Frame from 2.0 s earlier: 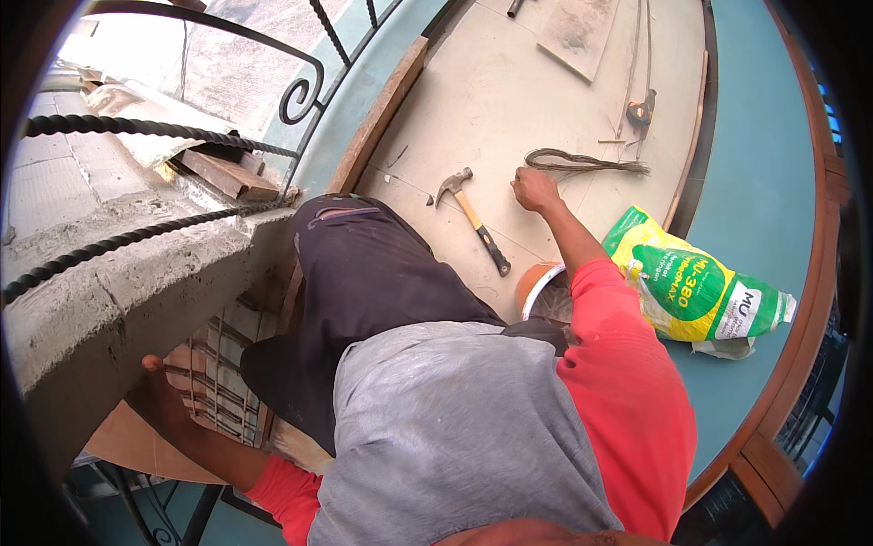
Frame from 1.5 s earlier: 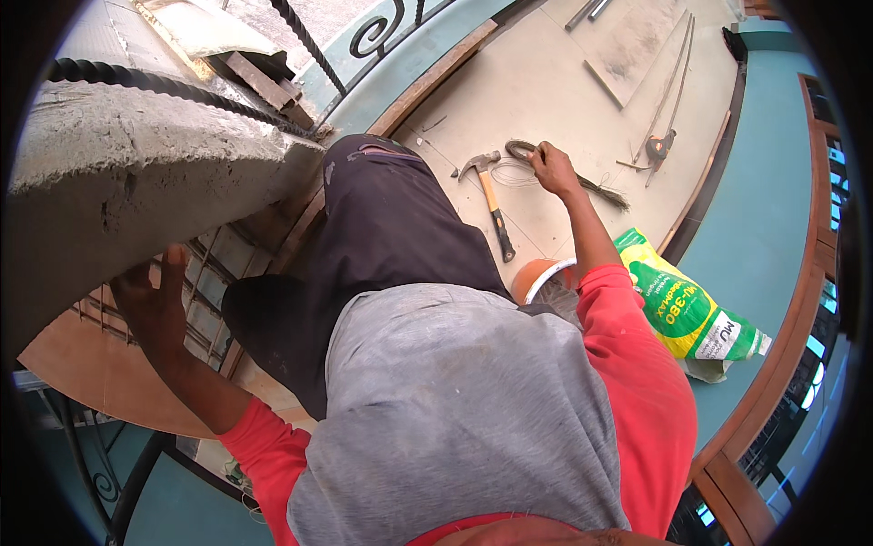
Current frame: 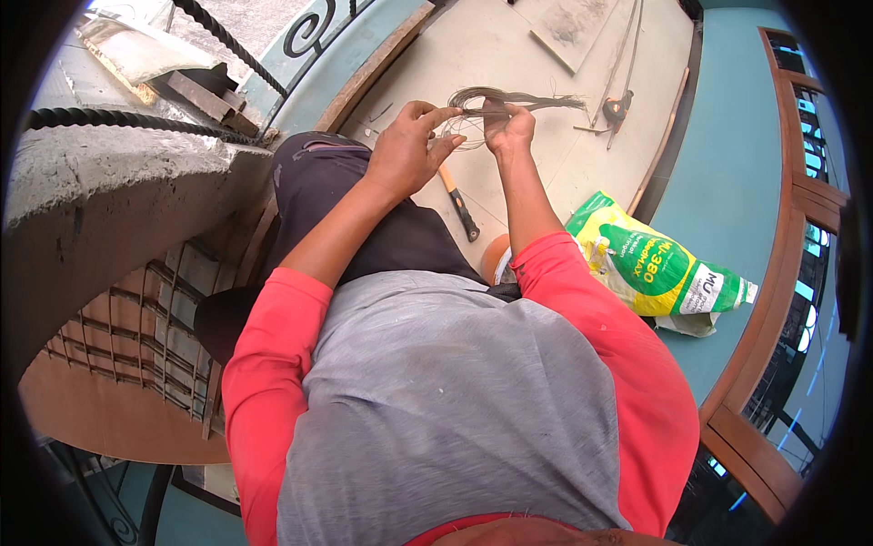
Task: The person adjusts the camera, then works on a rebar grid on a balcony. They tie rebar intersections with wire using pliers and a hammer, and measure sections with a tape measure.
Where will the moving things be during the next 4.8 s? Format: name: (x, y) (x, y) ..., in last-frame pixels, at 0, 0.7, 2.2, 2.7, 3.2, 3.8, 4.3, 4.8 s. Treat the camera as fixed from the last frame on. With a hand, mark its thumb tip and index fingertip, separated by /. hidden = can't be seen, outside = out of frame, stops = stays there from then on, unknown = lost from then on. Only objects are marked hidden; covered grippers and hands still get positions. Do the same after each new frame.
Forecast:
folded bundle of tie wire: (510, 101) (549, 121) (533, 145) (533, 145) (533, 145) (533, 145) (476, 125) (542, 140)
thin strands of tie wire: (461, 134) (420, 162) (393, 171) (471, 144) (460, 130) (460, 143) (451, 134) (366, 86)
left hand: (461, 140)/(453, 122) (386, 192)/(350, 214) (373, 209)/(388, 199) (458, 156)/(463, 142) (467, 140)/(464, 143) (462, 130)/(460, 146) (453, 136)/(444, 162) (287, 74)/(286, 121)
right hand: (511, 106)/(505, 97) (543, 115)/(539, 112) (469, 139)/(475, 133) (489, 126)/(494, 127) (490, 116)/(490, 119) (493, 136)/(496, 108) (490, 152)/(496, 148) (540, 165)/(554, 156)

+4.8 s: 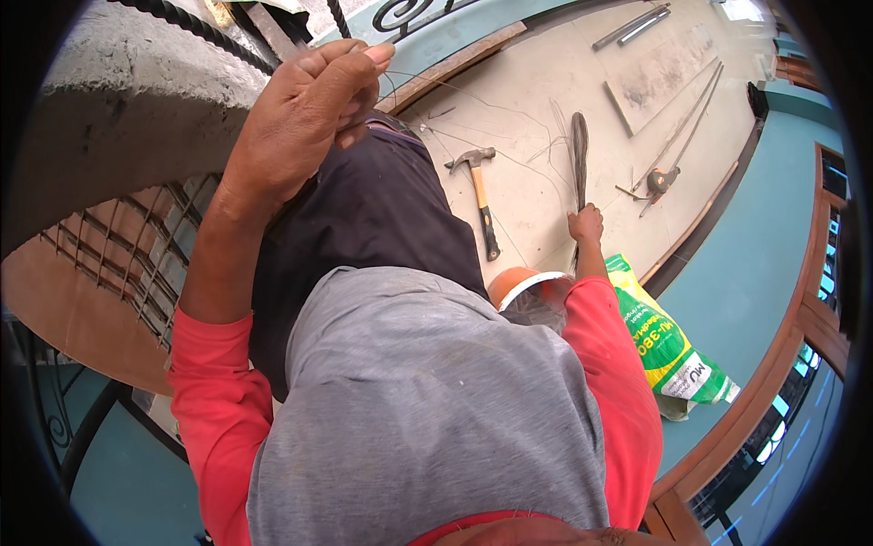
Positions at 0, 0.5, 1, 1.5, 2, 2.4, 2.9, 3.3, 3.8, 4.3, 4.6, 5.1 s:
folded bundle of tie wire: (581, 188) (489, 223) stops
thin strands of tie wire: (457, 90) (433, 123) (333, 124) (228, 228) (238, 260) (253, 272) (226, 287) (128, 345) (159, 314) (197, 283) (221, 264) (145, 281)
left hand: (383, 48)/(365, 96) (416, 75)/(398, 124) (291, 106)/(283, 171) (112, 275)/(146, 296) (127, 277)/(144, 289) (139, 276)/(155, 280) (127, 302)/(138, 300) (74, 441)/(78, 424) (180, 334)/(166, 335) (247, 286)/(232, 283) (308, 276)/(295, 266) (144, 316)/(141, 282)
right hand: (572, 212)/(588, 207) (470, 108)/(462, 73) (358, 133)/(370, 129) (340, 153)/(343, 142) (290, 201)/(305, 191) (270, 241)/(306, 242) (271, 281)/(291, 264) (203, 251)/(189, 210) (219, 296)/(197, 295) (234, 239)/(205, 209) (144, 296)/(156, 272) (139, 265)/(152, 264)

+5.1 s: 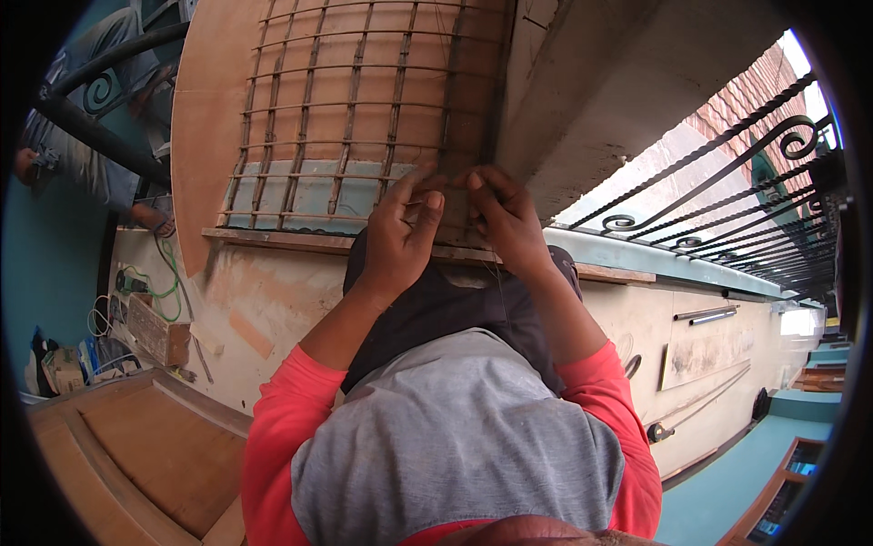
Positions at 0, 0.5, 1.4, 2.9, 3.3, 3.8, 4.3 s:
thin strands of tie wire: (457, 188) (402, 186) (425, 212) (384, 217) (431, 234) (627, 232) (614, 285)
left hand: (442, 200)/(442, 182) (347, 134)/(373, 125) (394, 164)/(415, 154) (236, 146)/(250, 133) (192, 159)/(197, 153) (337, 170)/(322, 173) (520, 83)/(517, 114)
right hand: (473, 180)/(458, 188) (445, 239)/(426, 238) (441, 224)/(422, 228) (494, 270)/(492, 287) (582, 285)/(581, 290) (660, 267)/(651, 263) (592, 148)/(573, 149)

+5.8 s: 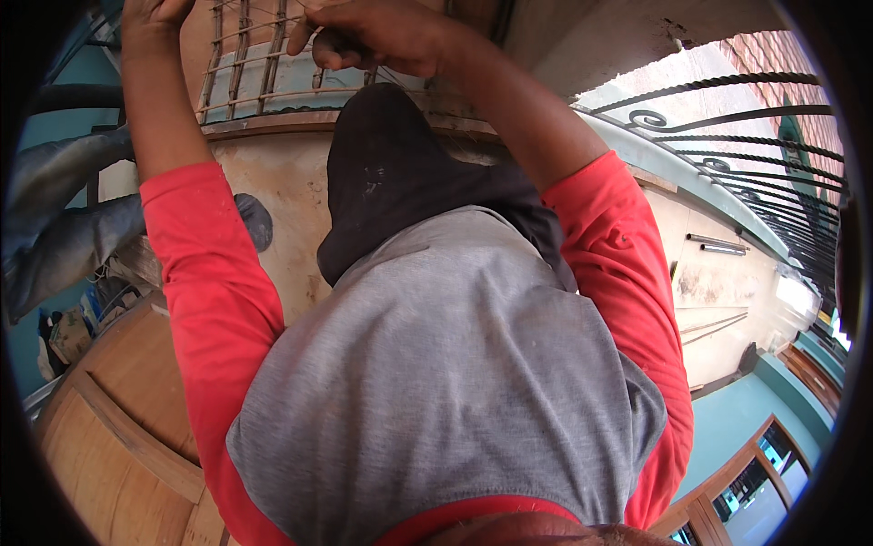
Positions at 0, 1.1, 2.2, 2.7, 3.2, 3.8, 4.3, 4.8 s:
thin strands of tie wire: (273, 22) (318, 89) (496, 121) (587, 167) (590, 203) (598, 197) (606, 184) (591, 172)
right hand: (308, 21)/(293, 56) (357, 90)/(358, 116) (530, 156)/(512, 139) (604, 202)/(597, 194) (603, 231)/(588, 231) (601, 213)/(588, 213) (611, 196)/(591, 193) (585, 192)/(582, 190)

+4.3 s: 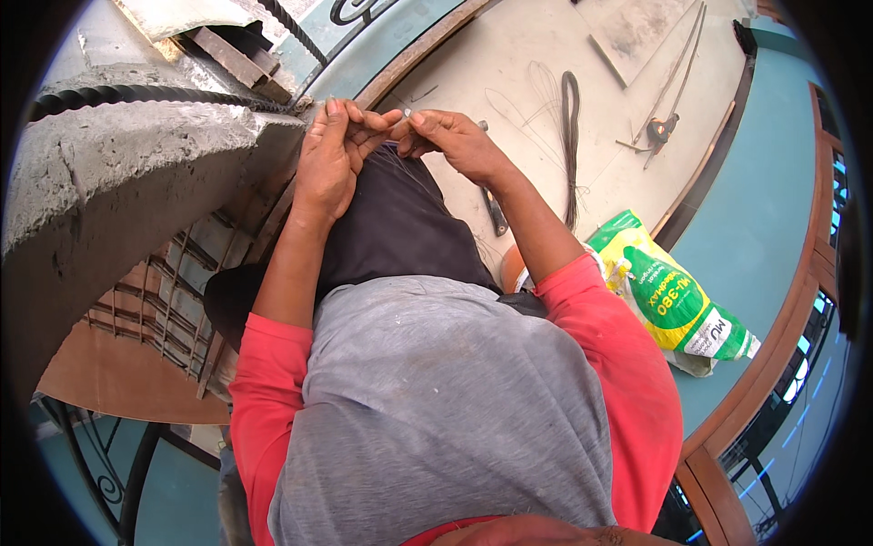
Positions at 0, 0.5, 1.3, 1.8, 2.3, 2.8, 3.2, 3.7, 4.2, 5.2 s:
thin strands of tie wire: (386, 130) (362, 140) (382, 141) (390, 157) (393, 160) (391, 158) (392, 159) (390, 158) (408, 144) (393, 166)
claw hammer with orange and black handle: (491, 202) (491, 202) (491, 202) (479, 175) (497, 173) (483, 152) (491, 153) (472, 141) (468, 148) (424, 130)
small metal nail: (424, 94) (419, 98) (404, 76) (372, 72) (369, 80) (366, 75) (369, 75) (367, 76) hidden hidden
left hand: (329, 101)/(356, 113) (344, 58)/(338, 77) (402, 65)/(393, 68) (374, 73)/(366, 69) (373, 83)/(367, 75) (372, 82)/(363, 76) (375, 80)/(366, 73) (371, 81)/(365, 73) (377, 81)/(373, 74) (368, 92)/(360, 86)
right hand: (412, 121)/(399, 137) (429, 95)/(426, 95) (410, 81)/(405, 76) (466, 166)/(482, 157) (483, 148)/(492, 147) (481, 141)/(474, 155) (485, 142)/(481, 154) (467, 135)/(464, 146) (476, 136)/(468, 147) (432, 131)/(432, 132)

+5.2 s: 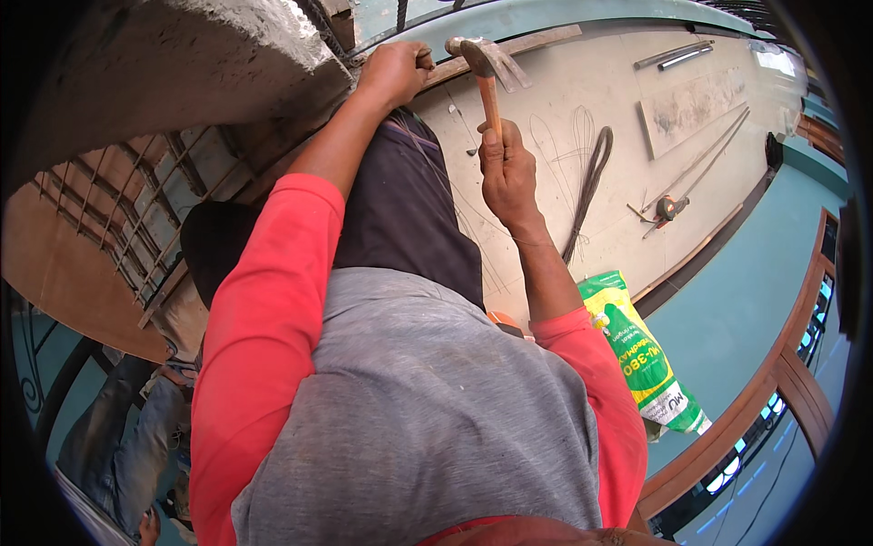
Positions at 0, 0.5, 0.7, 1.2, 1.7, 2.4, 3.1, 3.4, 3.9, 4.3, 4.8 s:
thin strands of tie wire: (426, 153) (426, 152) (424, 153) (426, 157) (426, 151) (435, 148) (434, 117) (434, 100) (422, 106) (440, 93) (436, 88)
claw hammer with orange and black handle: (494, 126) (477, 124) (511, 127) (474, 128) (500, 119) (478, 116) (530, 174) (524, 179) (526, 168) stops
left hand: (431, 73)/(425, 65) (430, 78)/(425, 67) (432, 77)/(427, 65) (428, 80)/(423, 70) (396, 66)/(400, 57) (391, 66)/(389, 54) (384, 29)/(401, 32) (401, 32)/(409, 32) (389, 37)/(397, 36) (426, 47)/(434, 47) (394, 54)/(415, 56)
right hand: (488, 131)/(484, 133) (475, 134)/(479, 138) (490, 138)/(493, 143) (470, 133)/(482, 140) (491, 128)/(496, 134) (474, 131)/(480, 137) (523, 173)/(533, 175) (525, 177)/(537, 175) (441, 125)/(435, 111) (444, 96)/(439, 100) (452, 86)/(438, 96)

